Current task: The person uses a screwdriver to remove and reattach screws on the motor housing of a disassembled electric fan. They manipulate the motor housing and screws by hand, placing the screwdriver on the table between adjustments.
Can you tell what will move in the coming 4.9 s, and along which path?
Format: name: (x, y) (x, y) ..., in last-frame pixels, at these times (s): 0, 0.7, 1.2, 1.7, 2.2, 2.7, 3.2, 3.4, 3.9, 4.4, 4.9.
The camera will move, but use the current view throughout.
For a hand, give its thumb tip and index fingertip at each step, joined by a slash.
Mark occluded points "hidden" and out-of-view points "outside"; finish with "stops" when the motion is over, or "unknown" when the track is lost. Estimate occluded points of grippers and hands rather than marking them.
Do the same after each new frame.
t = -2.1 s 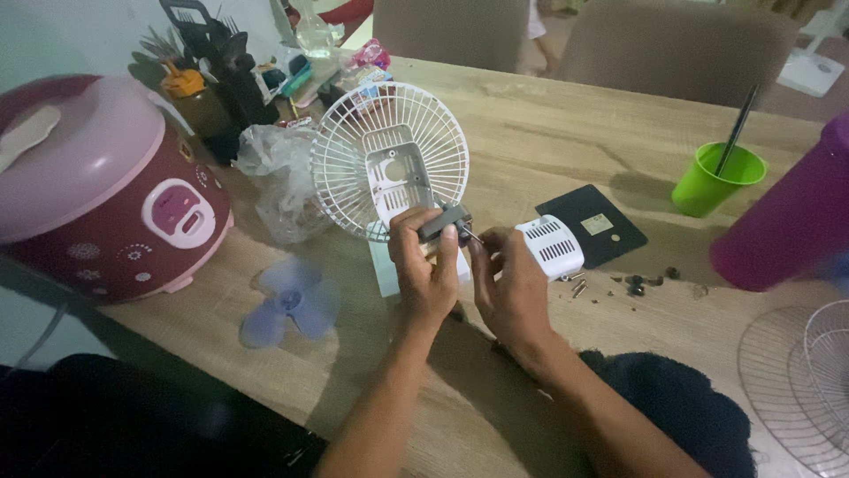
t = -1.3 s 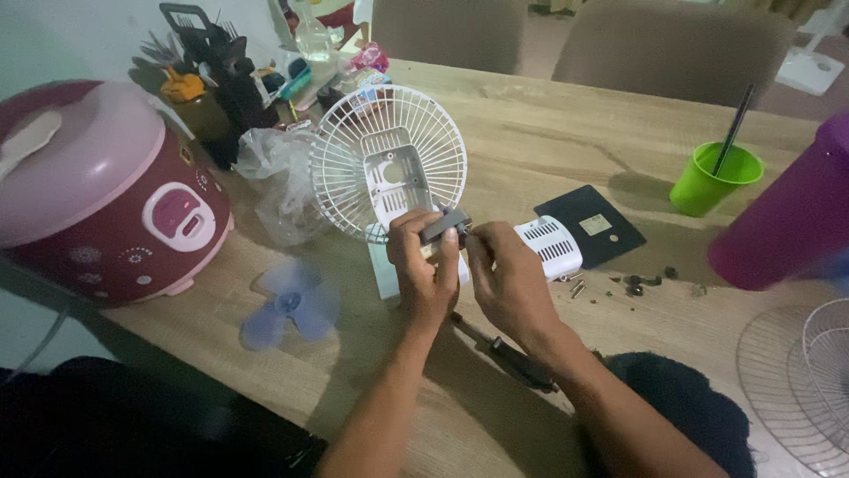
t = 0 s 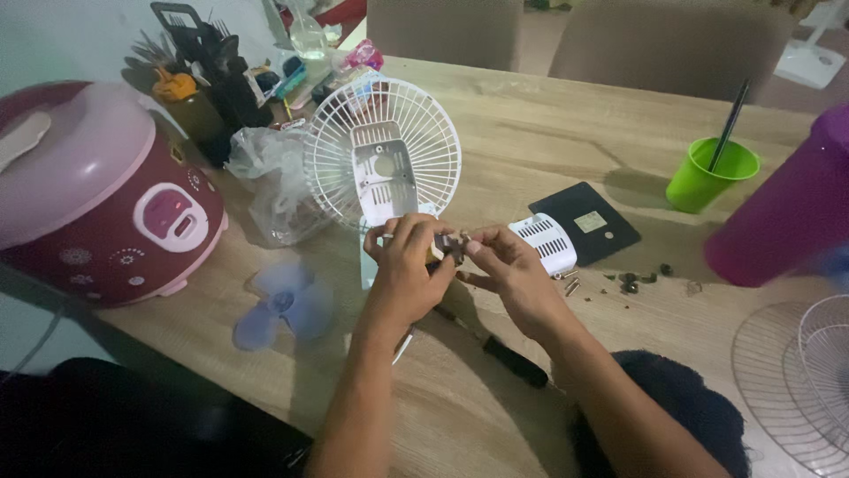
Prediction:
small fan motor with yellow coil: (447, 244) (447, 255) (442, 257) (435, 255) (436, 254) (433, 257) (432, 258) (432, 260) (433, 258) stops
left hand: (453, 263)/(448, 231) (450, 249)/(456, 235) (453, 253)/(456, 245) (454, 249)/(450, 248) (451, 254)/(445, 247) (461, 248)/(449, 252) (450, 255)/(456, 244) (452, 258)/(461, 248) (450, 243)/(444, 237) (426, 245)/(424, 237) (428, 276)/(425, 267)
right hand: (474, 246)/(467, 246) (468, 252)/(458, 248) (464, 259)/(456, 258) (461, 264)/(455, 265) (459, 263)/(455, 264) (458, 266)/(452, 268) (466, 260)/(464, 271) (465, 260)/(464, 271) (468, 259)/(467, 267) (476, 250)/(471, 256) (474, 256)/(464, 260)

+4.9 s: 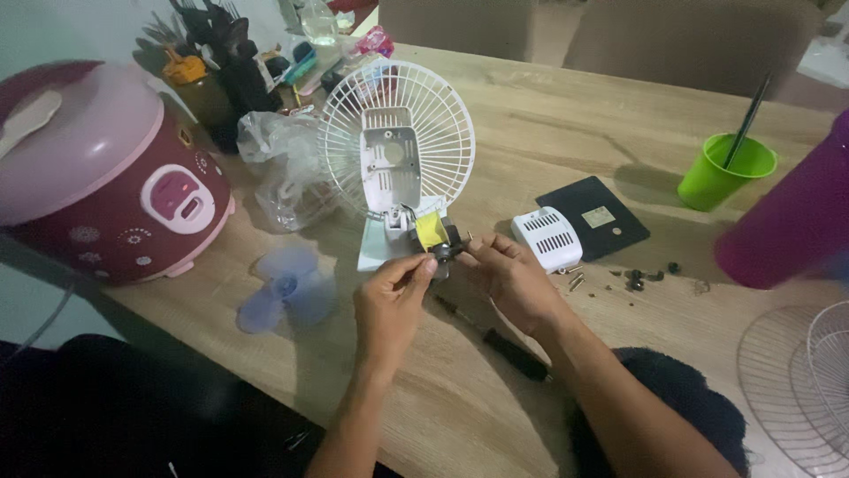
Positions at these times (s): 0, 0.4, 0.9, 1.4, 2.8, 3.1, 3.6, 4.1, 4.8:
small fan motor with yellow coil: (439, 240) (435, 243) (425, 244) (427, 245) (417, 241) stops
left hand: (431, 262)/(429, 254) (429, 266)/(428, 258) (441, 274)/(436, 266) (450, 274)/(444, 261) (428, 261)/(416, 253) (435, 266)/(432, 252) stops
right hand: (478, 244)/(469, 248) (476, 248)/(466, 253) (470, 255)/(459, 258) (468, 253)/(460, 259) (467, 252)/(454, 256) stops

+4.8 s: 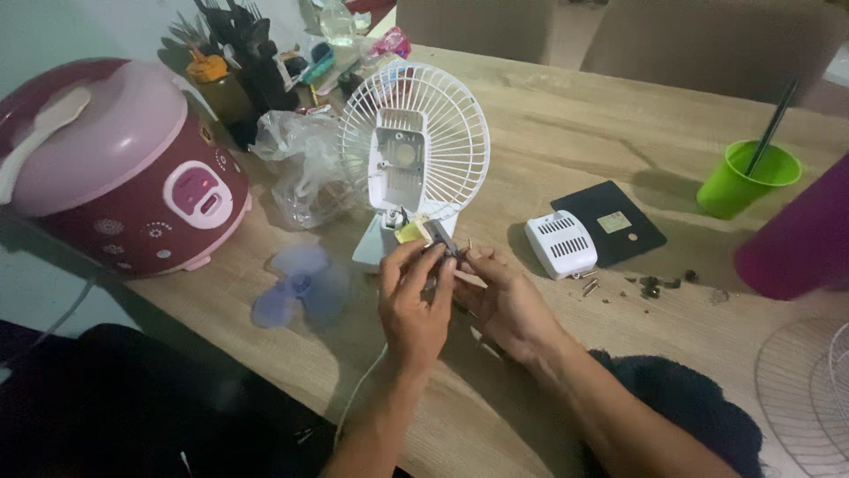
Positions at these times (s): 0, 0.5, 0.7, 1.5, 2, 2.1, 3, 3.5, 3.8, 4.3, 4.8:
small fan motor with yellow coil: (430, 238) (432, 241) (433, 244) (426, 240) (399, 235) (395, 235) (360, 235) (363, 236) (365, 236) (373, 235) (372, 238)
long metal screw: (468, 246) (469, 249) (469, 249) (466, 248) (429, 250) (422, 251) (374, 242) (372, 242) (373, 242) (376, 241) (381, 245)
left hand: (452, 267)/(440, 247) (440, 264)/(440, 252) (440, 264)/(432, 251) (454, 269)/(421, 248) (411, 263)/(384, 246) (405, 262)/(380, 245) (356, 263)/(345, 246) (359, 263)/(349, 245) (363, 264)/(350, 247) stops
right hand: (477, 257)/(462, 258) (475, 256)/(465, 261) (477, 257)/(465, 260) (471, 256)/(460, 260) (437, 266)/(428, 267) (430, 265)/(421, 266) (386, 250)/(384, 235) (379, 254)/(375, 237) (386, 256)/(381, 236) (388, 258)/(379, 235) (398, 258)/(394, 240)

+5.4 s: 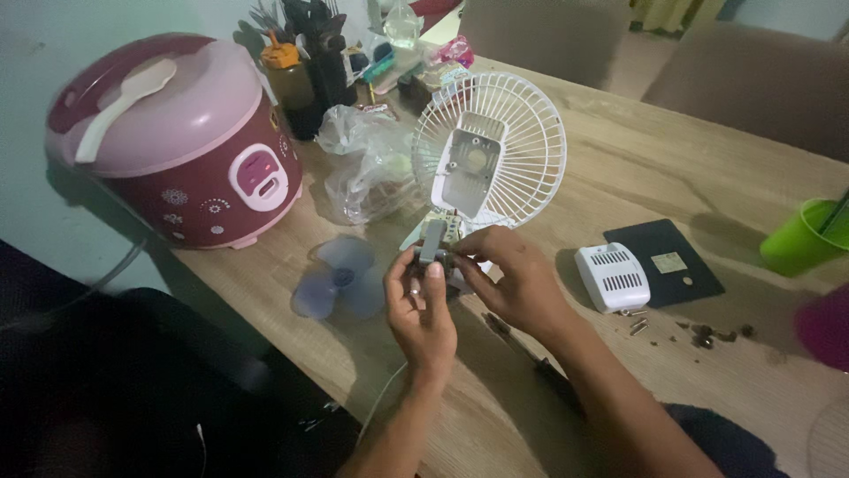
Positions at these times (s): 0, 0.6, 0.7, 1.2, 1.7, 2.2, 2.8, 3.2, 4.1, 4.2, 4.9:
black-handled screwdriver: (541, 365) (541, 365) (541, 365) (546, 370) (531, 281) stops
right hand: (459, 266)/(455, 247) (468, 286)/(447, 255) (472, 293)/(462, 258) (546, 386)/(557, 368) (537, 300)/(532, 269) (527, 293)/(525, 263) (527, 293)/(529, 264) (525, 294)/(526, 264) (530, 295)/(523, 266) (531, 295)/(526, 267) (525, 293)/(538, 271)

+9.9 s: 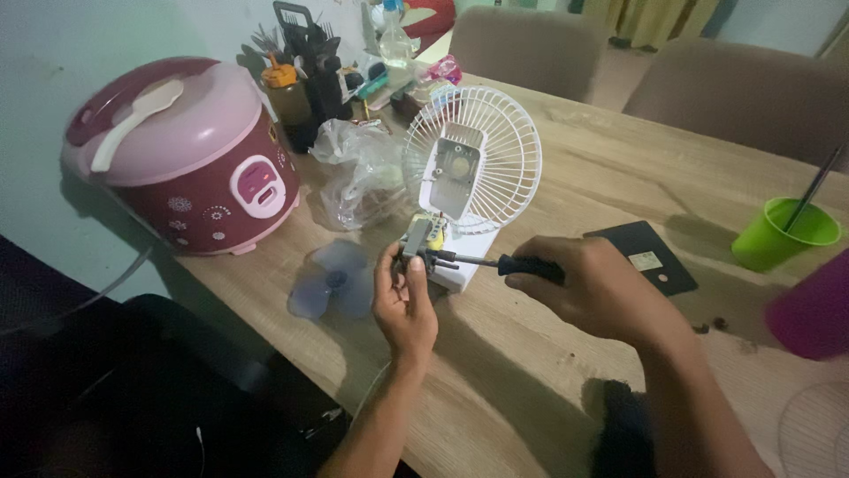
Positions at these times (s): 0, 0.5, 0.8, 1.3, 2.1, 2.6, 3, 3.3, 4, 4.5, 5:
black-handled screwdriver: (503, 264) (496, 267) (492, 271) (476, 284) (481, 282) (475, 290) stops
left hand: (414, 267)/(402, 246) (409, 264)/(398, 243) (405, 260)/(395, 238) (398, 254)/(390, 233) (403, 254)/(398, 230) stops
right hand: (511, 287)/(518, 266) (504, 289)/(516, 268) (493, 293)/(506, 279) (469, 300)/(490, 291) (475, 300)/(494, 284) (470, 309)/(489, 289) (472, 297)/(489, 304) (476, 304)/(497, 295) (481, 298)/(497, 296) (477, 302)/(496, 287) (468, 308)/(497, 282)

